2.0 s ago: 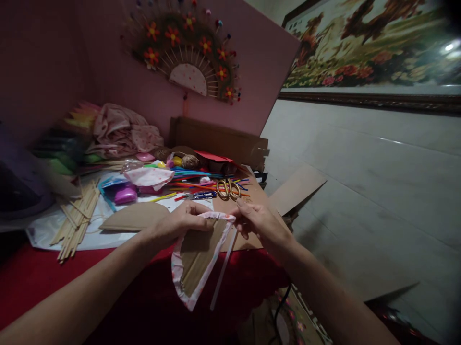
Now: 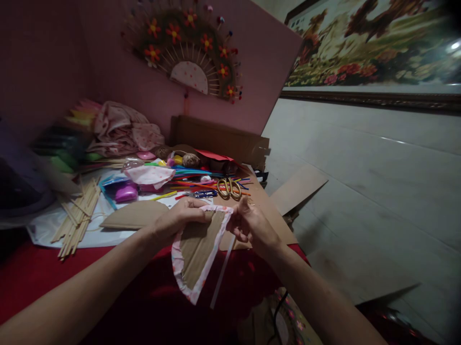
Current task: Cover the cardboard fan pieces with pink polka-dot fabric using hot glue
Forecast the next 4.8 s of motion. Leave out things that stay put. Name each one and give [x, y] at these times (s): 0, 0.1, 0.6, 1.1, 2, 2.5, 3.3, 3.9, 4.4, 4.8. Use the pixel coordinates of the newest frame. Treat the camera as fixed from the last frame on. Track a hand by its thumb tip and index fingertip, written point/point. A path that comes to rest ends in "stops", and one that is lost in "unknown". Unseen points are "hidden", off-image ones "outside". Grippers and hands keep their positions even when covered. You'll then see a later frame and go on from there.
pink polka-dot fabric-covered cardboard semicircle: [198, 249] [197, 249] [193, 245] [189, 242] [203, 242] [209, 240] [213, 224] [210, 218] [208, 202] [206, 201]
floral hot glue gun: hidden hidden hidden [266, 231] [266, 231] [266, 231] [266, 231] [266, 231] [266, 231] [249, 218]
left hand: [212, 220]/[214, 222] [212, 219]/[213, 221] [209, 212]/[216, 212] [207, 208]/[214, 209] [214, 211]/[217, 212] [212, 203]/[207, 214] [210, 197]/[206, 210] [209, 194]/[201, 209] [206, 194]/[201, 203] [204, 191]/[198, 202]
right hand: [238, 198]/[229, 223] [243, 193]/[229, 220] [239, 191]/[228, 217] [239, 189]/[224, 217] [222, 200]/[223, 216] [223, 203]/[226, 216] [229, 193]/[227, 204] [226, 190]/[225, 202] [255, 191]/[250, 200] [255, 230]/[252, 216]

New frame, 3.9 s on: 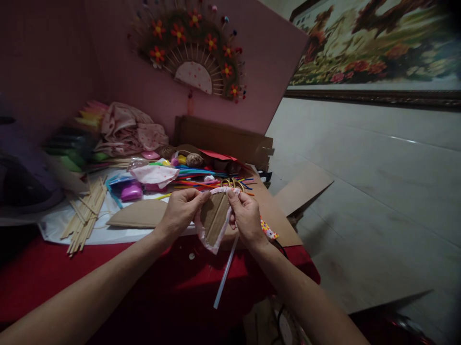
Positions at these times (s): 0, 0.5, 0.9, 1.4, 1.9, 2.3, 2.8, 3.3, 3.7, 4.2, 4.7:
pink polka-dot fabric-covered cardboard semicircle: [214, 218] [212, 201] [210, 200] [210, 200] [206, 198] [206, 184] [214, 189] [229, 179] [228, 180] stops
floral hot glue gun: [267, 230] [267, 230] [254, 218] [255, 211] [263, 216] stops
left hand: [213, 193]/[206, 208] [211, 193]/[205, 202] [209, 190]/[202, 201] [208, 190]/[202, 200] [200, 185]/[195, 197] [198, 181]/[198, 191] [206, 189]/[202, 198] [198, 234]/[201, 236] [193, 261]/[197, 262] [192, 263]/[197, 263] [196, 252]/[194, 256]
right hand: [230, 189]/[229, 201] [260, 190]/[254, 200] [259, 230]/[256, 216] [265, 215]/[261, 208] [232, 192]/[229, 204] [205, 185]/[207, 188] [213, 189]/[216, 191] [226, 179]/[233, 188] [224, 181]/[229, 189] [223, 183]/[224, 188] [221, 184]/[222, 187]

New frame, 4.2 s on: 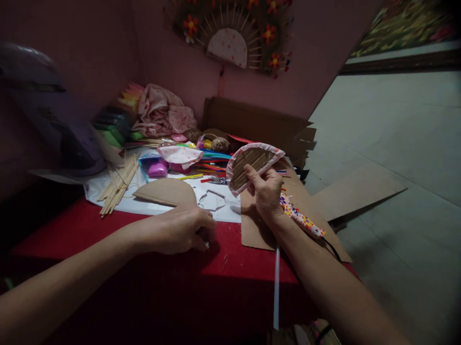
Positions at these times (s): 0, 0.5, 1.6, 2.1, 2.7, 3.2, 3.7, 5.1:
pink polka-dot fabric-covered cardboard semicircle: [251, 164] [251, 164] [258, 160] [221, 172] [232, 171] [231, 168] [230, 168] [231, 162]
left hand: [204, 247]/[210, 248] [209, 237]/[207, 240] [225, 153]/[220, 171] [219, 164]/[216, 172] [226, 171]/[225, 177] [219, 165]/[216, 174] [216, 162]/[213, 181] [218, 166]/[219, 178]
right hand: [248, 165]/[249, 173] [245, 166]/[247, 171] [249, 166]/[250, 172] [241, 172]/[238, 160] [239, 163]/[240, 174] [237, 164]/[236, 175] [235, 166]/[232, 173] [240, 165]/[234, 175]

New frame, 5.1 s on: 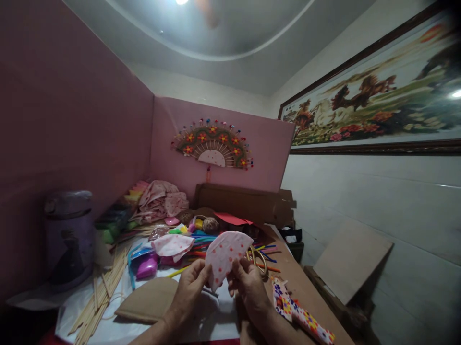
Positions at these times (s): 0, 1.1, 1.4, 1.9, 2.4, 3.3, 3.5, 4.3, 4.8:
pink polka-dot fabric-covered cardboard semicircle: [225, 255] [230, 258] [230, 261] [224, 270] [230, 264] [245, 251] stops
plain cardboard semicircle: [148, 301] [148, 301] [148, 301] [148, 301] [148, 301] [148, 301] [169, 309] [185, 239] [220, 294]
right hand: [234, 259]/[229, 268] [238, 256]/[234, 264] [233, 260]/[233, 269] [225, 271]/[227, 285] [229, 266]/[230, 282] [243, 255]/[245, 265] stops

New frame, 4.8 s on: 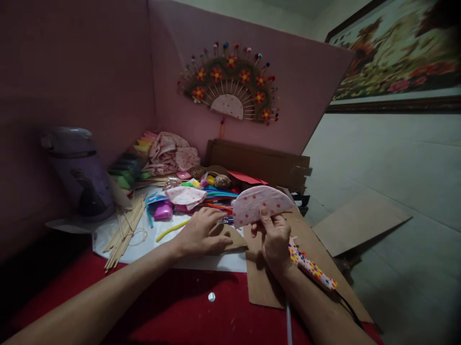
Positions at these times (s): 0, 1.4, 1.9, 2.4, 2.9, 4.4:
pink polka-dot fabric-covered cardboard semicircle: [259, 203] [226, 200] [190, 191] [186, 184] hidden [176, 202]
plain cardboard semicircle: [229, 239] [218, 241] stops
bunch of colorful pipe cleaners: [218, 198] [218, 198] [218, 198] [218, 198] [218, 198] [230, 197]
left hand: [231, 239]/[231, 217] [218, 208]/[214, 216] [184, 191]/[181, 198] [171, 180]/[170, 189] unknown
right hand: [260, 209]/[259, 218] [251, 212]/[242, 219] [255, 210]/[244, 217] [253, 211]/[244, 218] [255, 210]/[246, 218] [267, 200]/[260, 209]

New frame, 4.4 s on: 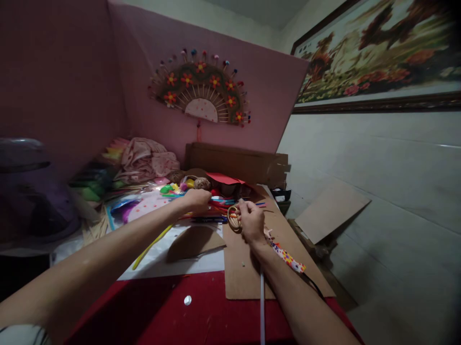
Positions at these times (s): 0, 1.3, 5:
bunch of colorful pipe cleaners: [205, 200] [135, 171] [128, 146]
gold-handled scissors: [235, 218] [228, 214] [224, 209]
left hand: [207, 204]/[208, 203] [162, 171]/[164, 171] [137, 163]/[133, 153]
right hand: [241, 199]/[236, 208] [235, 221]/[230, 211] [224, 218]/[224, 221]

